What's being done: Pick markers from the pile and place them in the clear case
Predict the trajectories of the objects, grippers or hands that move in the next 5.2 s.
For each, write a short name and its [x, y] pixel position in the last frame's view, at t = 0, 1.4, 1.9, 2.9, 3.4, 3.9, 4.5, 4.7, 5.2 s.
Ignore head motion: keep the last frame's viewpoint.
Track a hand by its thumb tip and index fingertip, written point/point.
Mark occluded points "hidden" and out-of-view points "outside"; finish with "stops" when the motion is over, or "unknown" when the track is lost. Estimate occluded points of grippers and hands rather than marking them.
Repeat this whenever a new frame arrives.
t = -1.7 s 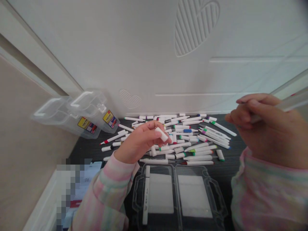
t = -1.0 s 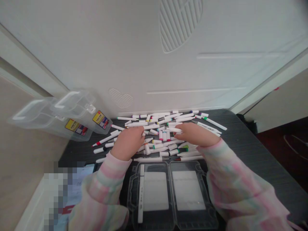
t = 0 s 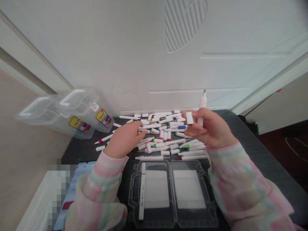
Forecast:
white marker with gray tip: [202, 110] [197, 113] [187, 133] [143, 129] [132, 124] [121, 118] [116, 119] [115, 119] [107, 119]
white marker cap: [189, 118] [182, 120] hidden hidden hidden hidden hidden hidden hidden
white cap with green end: hidden hidden hidden [233, 107] [210, 113] [205, 115] [219, 114] [204, 114] [202, 116]
left hand: [145, 131]/[142, 128] [154, 134]/[151, 133] [159, 136]/[157, 134] [142, 124]/[150, 126] unknown
right hand: [190, 116]/[194, 121] [184, 117]/[181, 124] [191, 150]/[174, 138] [176, 149]/[167, 147] [210, 112]/[205, 111] [202, 118]/[200, 119] [217, 118]/[216, 114] [205, 119]/[204, 117] [201, 119]/[200, 118]

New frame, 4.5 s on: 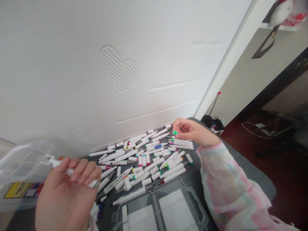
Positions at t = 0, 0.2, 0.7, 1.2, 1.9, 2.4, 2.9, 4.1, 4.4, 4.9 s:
white marker with gray tip: [72, 173] [70, 174] [57, 179] [43, 188] hidden hidden hidden [127, 166] [125, 165] [143, 136]
white cap with green end: hidden hidden hidden hidden hidden [138, 142] [128, 150] hidden hidden hidden
left hand: [74, 162]/[68, 171] [72, 161]/[67, 171] [58, 164]/[54, 176] [43, 169]/[38, 184] unknown
right hand: [175, 137]/[174, 132] [172, 136]/[172, 134] [173, 134]/[173, 132] [154, 143]/[152, 140] [138, 144]/[136, 141] [139, 144]/[140, 145] [128, 151]/[128, 149] [139, 163]/[135, 159] [132, 179]/[131, 175] [146, 149]/[148, 155]

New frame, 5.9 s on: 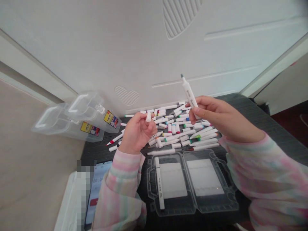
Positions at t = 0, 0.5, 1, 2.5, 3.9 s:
white marker with gray tip: [191, 96] [191, 97] [190, 97] [190, 99] [185, 103]
white marker cap: [149, 117] [163, 127] hidden hidden hidden
left hand: [147, 116]/[153, 116] [164, 130]/[162, 132] [135, 119]/[137, 117] [139, 113]/[142, 113] [148, 131]/[150, 130]

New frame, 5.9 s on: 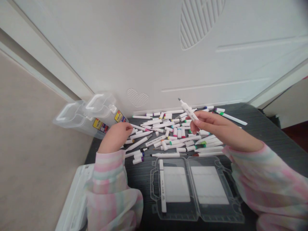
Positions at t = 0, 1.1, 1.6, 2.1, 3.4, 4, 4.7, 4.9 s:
white marker with gray tip: [190, 114] [190, 121] [178, 132] [180, 131] [190, 131] [192, 133] [192, 135] [197, 138]
white cap with gray end: [131, 130] [156, 124] [158, 119] [159, 119] [166, 129] [165, 128] [166, 131] [169, 135]
left hand: [131, 129]/[133, 133] [157, 128]/[155, 124] [159, 120]/[156, 116] [159, 119]/[156, 114] [172, 132]/[171, 128] [174, 131]/[171, 129] [175, 134]/[174, 132] [181, 140]/[181, 136]
right hand: [195, 122]/[195, 131] [194, 127]/[190, 132] [188, 141]/[185, 146] [187, 139]/[183, 144] [195, 136]/[186, 136] [198, 141]/[186, 135] [199, 143]/[187, 138] [202, 146]/[190, 141]

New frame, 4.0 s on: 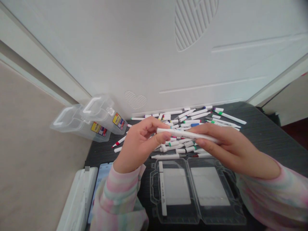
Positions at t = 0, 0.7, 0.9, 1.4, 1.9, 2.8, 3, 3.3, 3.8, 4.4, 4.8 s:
white marker with gray tip: [190, 135] [190, 138] [195, 140] [188, 151] [200, 174] [203, 179] [200, 184] [200, 187] stops
white cap with gray end: [163, 131] [164, 134] [167, 138] [166, 136] [193, 155] [194, 158] [194, 161] [195, 165] stops
left hand: [171, 134]/[169, 131] [172, 137]/[172, 134] [178, 143]/[178, 139] [171, 137]/[172, 136] [193, 146]/[191, 137] [194, 183]/[196, 177] [192, 180]/[194, 178] [193, 180]/[194, 178] [200, 196]/[201, 192] stops
right hand: [196, 144]/[184, 137] [197, 145]/[185, 140] [200, 148]/[188, 144] [197, 160]/[192, 169] [196, 170]/[183, 162] [196, 162]/[186, 152] [195, 166]/[187, 159] [195, 169]/[191, 163] [194, 168]/[191, 164] [197, 165]/[191, 162] [201, 160]/[193, 154]

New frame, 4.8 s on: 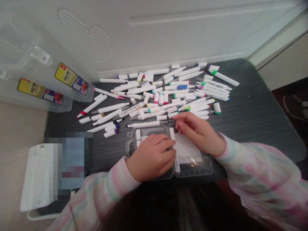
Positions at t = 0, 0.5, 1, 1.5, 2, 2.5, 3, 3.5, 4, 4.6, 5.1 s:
white marker with gray tip: [175, 153] [175, 153] [175, 149] [176, 149] [175, 145] stops
white cap with gray end: [172, 132] [172, 132] [171, 131] [171, 129] [170, 127] stops
open clear plastic case: [171, 153] [171, 153] [171, 151] [171, 149] [171, 146] stops
left hand: [174, 158]/[176, 155] [176, 164]/[176, 154] [181, 180]/[180, 152] [181, 175]/[180, 148] [181, 171]/[180, 145] [180, 168]/[180, 154] [181, 179]/[184, 170] [181, 173]/[183, 168] [180, 172]/[183, 167] [181, 176]/[182, 169] [175, 162]/[178, 158]
right hand: [180, 126]/[173, 120] [182, 123]/[176, 119] [181, 125]/[176, 122] [182, 123]/[176, 121] [181, 124]/[174, 123] [180, 127]/[172, 124] [180, 127]/[171, 125] [180, 126]/[172, 123] [180, 127]/[171, 124] [180, 126]/[172, 124] [195, 112]/[186, 113]

